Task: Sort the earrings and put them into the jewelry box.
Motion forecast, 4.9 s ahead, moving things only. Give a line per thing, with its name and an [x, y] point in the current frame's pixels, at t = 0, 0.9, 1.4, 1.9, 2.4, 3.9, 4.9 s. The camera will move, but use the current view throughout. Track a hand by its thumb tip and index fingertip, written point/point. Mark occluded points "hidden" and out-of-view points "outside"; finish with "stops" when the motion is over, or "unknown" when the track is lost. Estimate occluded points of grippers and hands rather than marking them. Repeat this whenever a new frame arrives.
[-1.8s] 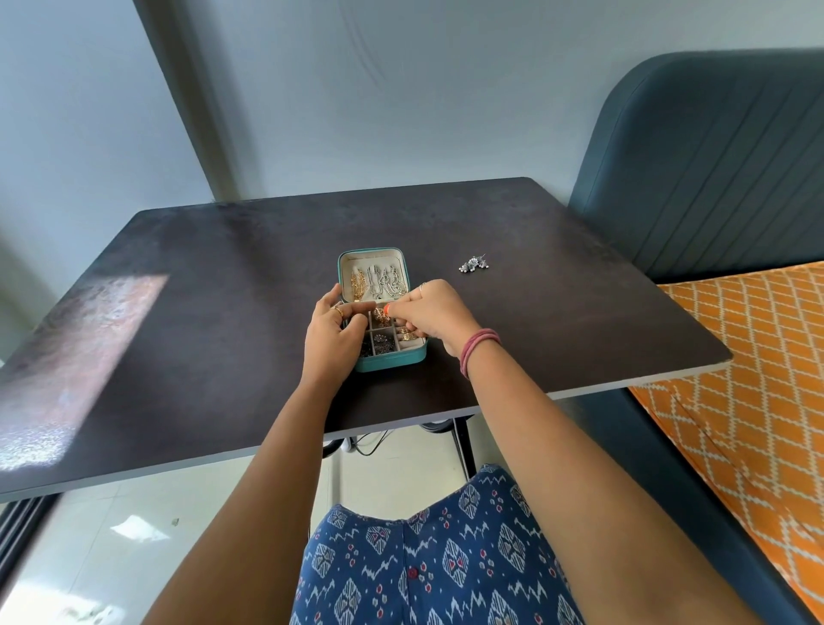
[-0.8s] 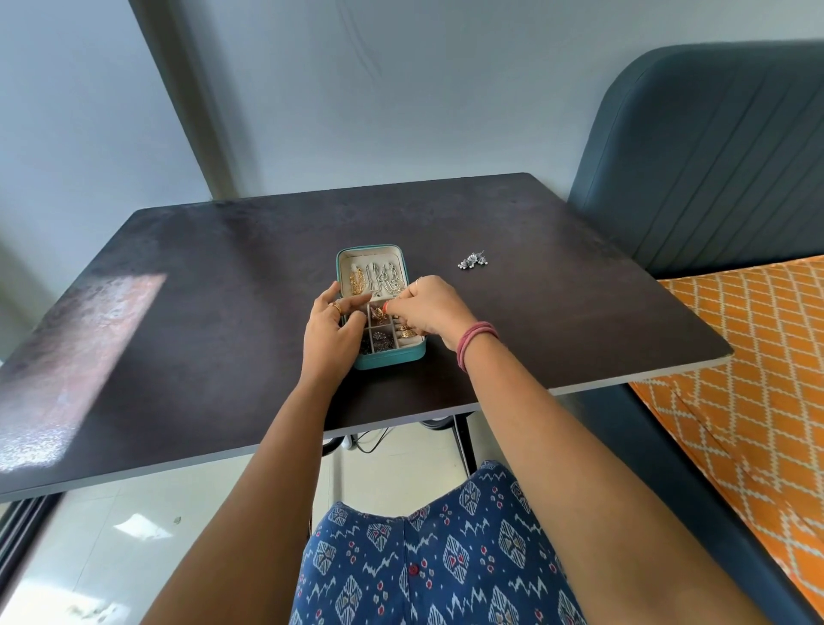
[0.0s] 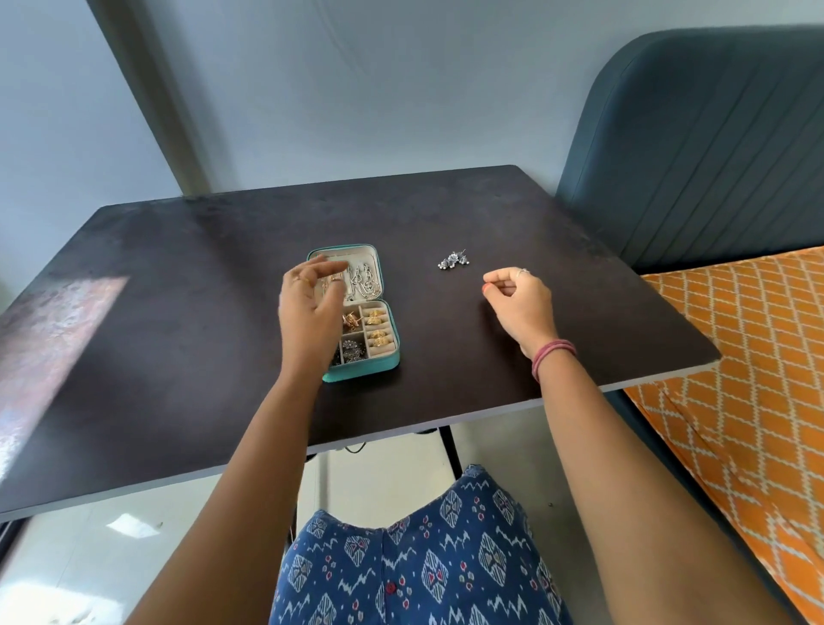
silver dangling earring: [445, 264] hidden hidden hidden [434, 267] [455, 265] [443, 243]
silver dangling earring: [460, 258] [460, 258] [464, 259] [468, 260] [449, 259] [482, 278] [470, 237]
left hand: [336, 280]/[346, 263] [467, 265]/[455, 245] [462, 269]/[454, 250] [455, 270]/[447, 246] [445, 258]/[433, 242] [453, 290]/[456, 253] [410, 224]/[449, 207]
right hand: [489, 287]/[486, 281] [477, 244]/[479, 254] [470, 248]/[467, 250] [458, 253]/[464, 258] [463, 253]/[452, 248] [489, 255]/[481, 247] [537, 194]/[472, 204]

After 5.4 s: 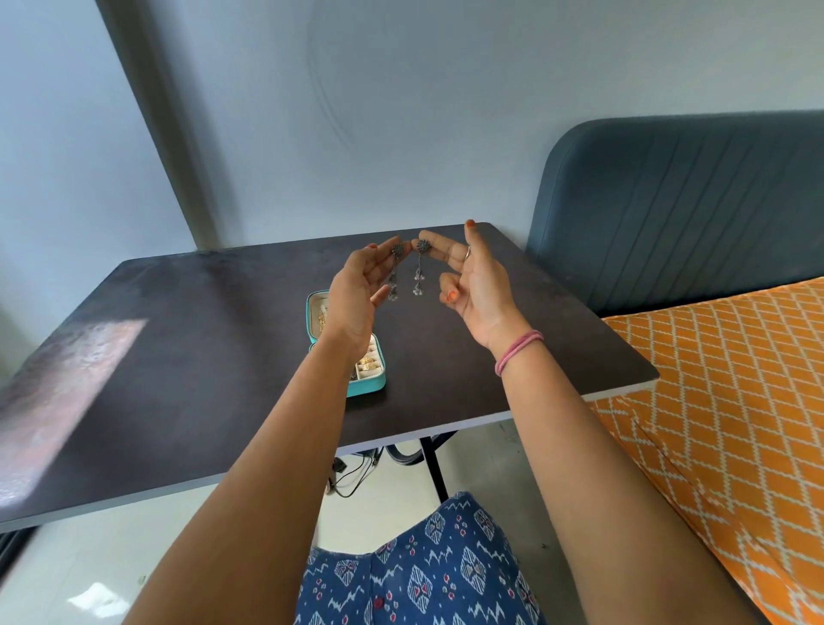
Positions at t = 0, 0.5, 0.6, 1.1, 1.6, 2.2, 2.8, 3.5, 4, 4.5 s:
silver dangling earring: [395, 268] [374, 289] [371, 294] [345, 315] [320, 326] [321, 336] hidden hidden hidden hidden
silver dangling earring: [420, 267] [405, 286] [397, 292] [368, 310] [359, 316] [348, 314] [325, 318] [319, 328] hidden hidden
left hand: [371, 250]/[400, 242] [358, 268]/[378, 262] [352, 274]/[375, 270] [330, 297]/[352, 294] [301, 313]/[325, 306] [304, 322]/[327, 322] [293, 322]/[309, 327] [296, 323]/[303, 321] stops
right hand: [468, 226]/[423, 239] [442, 250]/[405, 257] [435, 257]/[397, 266] [410, 278]/[368, 288] [394, 286]/[354, 297] [377, 282]/[348, 313] [353, 278]/[321, 300] [332, 293]/[311, 314] [326, 301]/[315, 328] [322, 301]/[312, 334]

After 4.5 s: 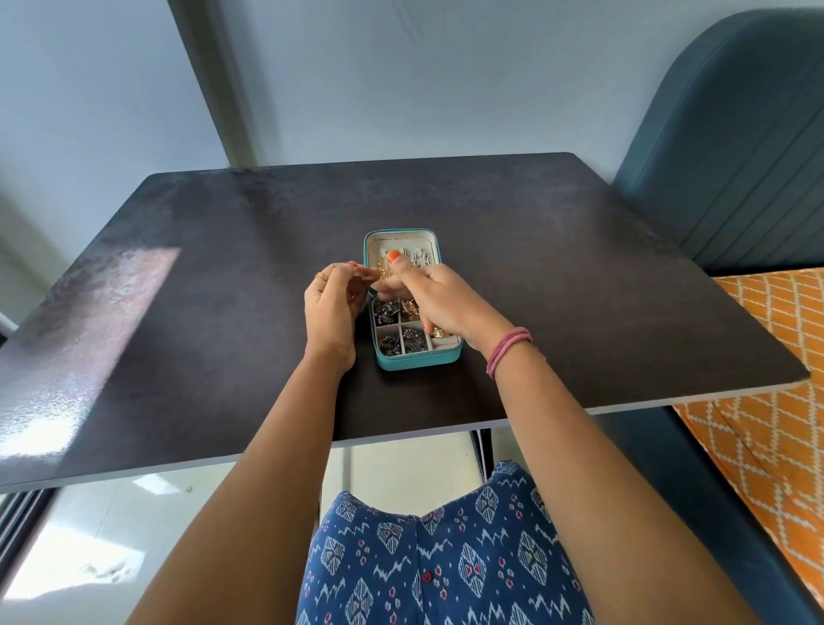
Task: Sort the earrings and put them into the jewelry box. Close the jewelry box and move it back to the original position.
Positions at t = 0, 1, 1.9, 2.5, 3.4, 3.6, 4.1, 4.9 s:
teal zippered jewelry box: [408, 304] [408, 304] [408, 304] [411, 299] [413, 300] [414, 304] [416, 325] [417, 327]
left hand: [352, 271]/[365, 270] [352, 271]/[363, 269] [345, 264]/[360, 259] [339, 260]/[358, 251] [356, 276]/[369, 249] [358, 282]/[367, 254] [346, 298]/[369, 285] [370, 308]/[389, 275]
right hand: [392, 249]/[374, 288] [402, 247]/[390, 279] [445, 263]/[443, 251] [465, 250]/[448, 245] [479, 262]/[455, 252] [484, 266]/[454, 260] [488, 278]/[460, 286] [409, 375]/[425, 278]

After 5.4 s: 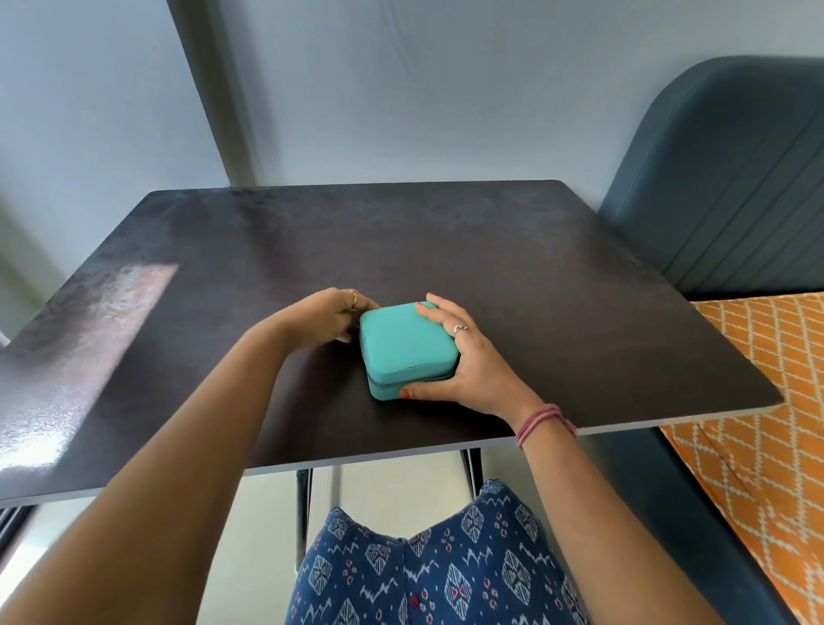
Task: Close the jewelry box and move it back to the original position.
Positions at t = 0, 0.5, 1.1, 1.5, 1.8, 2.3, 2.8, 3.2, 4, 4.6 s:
teal zippered jewelry box: [408, 349] [406, 349] [407, 348] [409, 347] [409, 347] [409, 346] [408, 346] [409, 346] [410, 342] [331, 331]
left hand: [350, 317]/[381, 316] [335, 337]/[350, 332] [384, 366]/[374, 361] [384, 326]/[372, 314] [384, 326]/[372, 317] [384, 327]/[372, 315] [383, 326]/[372, 313] [383, 326]/[371, 310] [343, 314]/[339, 298] [295, 358]/[288, 315]
right hand: [402, 390]/[415, 307] [399, 391]/[415, 309] [405, 395]/[420, 302] [403, 406]/[438, 303] [392, 404]/[414, 397] [423, 383]/[430, 391] [404, 388]/[411, 394] [463, 338]/[457, 335] [447, 328]/[436, 307] [387, 351]/[372, 309]

